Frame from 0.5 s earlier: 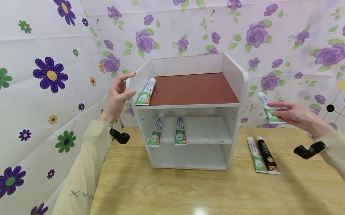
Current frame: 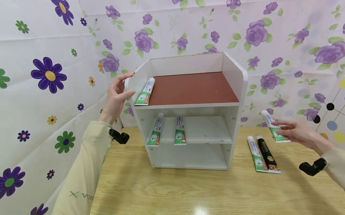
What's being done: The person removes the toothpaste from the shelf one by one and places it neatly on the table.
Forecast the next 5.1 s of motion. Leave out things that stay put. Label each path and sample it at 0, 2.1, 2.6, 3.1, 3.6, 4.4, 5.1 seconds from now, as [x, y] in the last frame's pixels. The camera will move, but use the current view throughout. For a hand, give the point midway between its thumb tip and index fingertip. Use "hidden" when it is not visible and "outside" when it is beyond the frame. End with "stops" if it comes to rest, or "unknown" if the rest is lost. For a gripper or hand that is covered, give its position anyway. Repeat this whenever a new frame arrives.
green and white toothpaste tube: [275, 127] hidden [280, 151] [281, 151] [282, 153] [274, 156] [274, 156]

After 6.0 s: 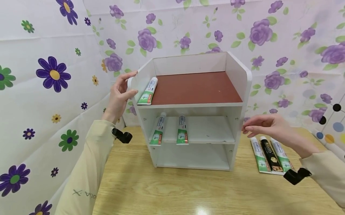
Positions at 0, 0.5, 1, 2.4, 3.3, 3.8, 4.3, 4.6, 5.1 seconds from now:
green and white toothpaste tube: [149, 91] [149, 91] [149, 91] [148, 91] [146, 91] [147, 89] [162, 85] [173, 78] [190, 63]
right hand: [243, 127] [227, 116] [200, 89] [150, 89] [143, 90] [145, 91] [161, 88] [172, 83] [190, 64]

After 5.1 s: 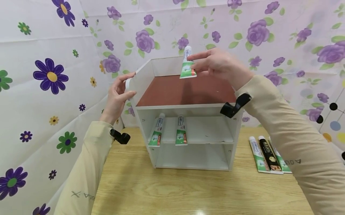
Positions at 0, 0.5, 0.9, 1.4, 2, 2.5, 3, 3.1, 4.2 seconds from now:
green and white toothpaste tube: [188, 63] [219, 52] [243, 51] [264, 63] [269, 88] [270, 109] [269, 128] [269, 131] [288, 153]
right hand: [187, 65] [219, 54] [244, 53] [266, 64] [270, 87] [272, 109] [278, 126] [280, 131] [289, 154]

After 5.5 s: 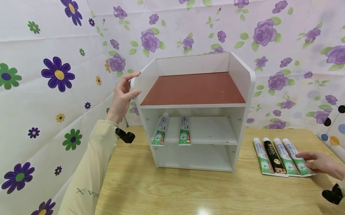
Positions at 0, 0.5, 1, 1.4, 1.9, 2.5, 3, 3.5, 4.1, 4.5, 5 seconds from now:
right hand: [294, 159] [295, 159] [296, 156] [274, 151] [254, 151] [240, 153] [225, 150] [211, 137] [195, 128] [187, 125] [181, 127]

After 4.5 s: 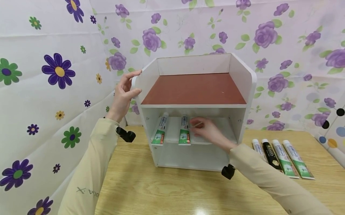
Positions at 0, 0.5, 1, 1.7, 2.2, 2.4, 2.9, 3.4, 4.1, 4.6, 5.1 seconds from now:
green and white toothpaste tube: [184, 130] [185, 130] [184, 130] [184, 132] [187, 132] [189, 135] [194, 148] [208, 164] [236, 174] [253, 176] [271, 177]
right hand: [187, 125] [181, 127] [180, 127] [180, 128] [184, 130] [186, 133] [194, 146] [207, 162] [233, 170] [250, 172] [267, 172]

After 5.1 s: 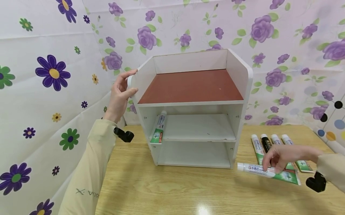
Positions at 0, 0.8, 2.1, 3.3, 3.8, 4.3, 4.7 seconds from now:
green and white toothpaste tube: [269, 172] [275, 162] [298, 149] hidden hidden [308, 153] [307, 154]
right hand: [265, 168] [268, 156] [289, 146] unknown

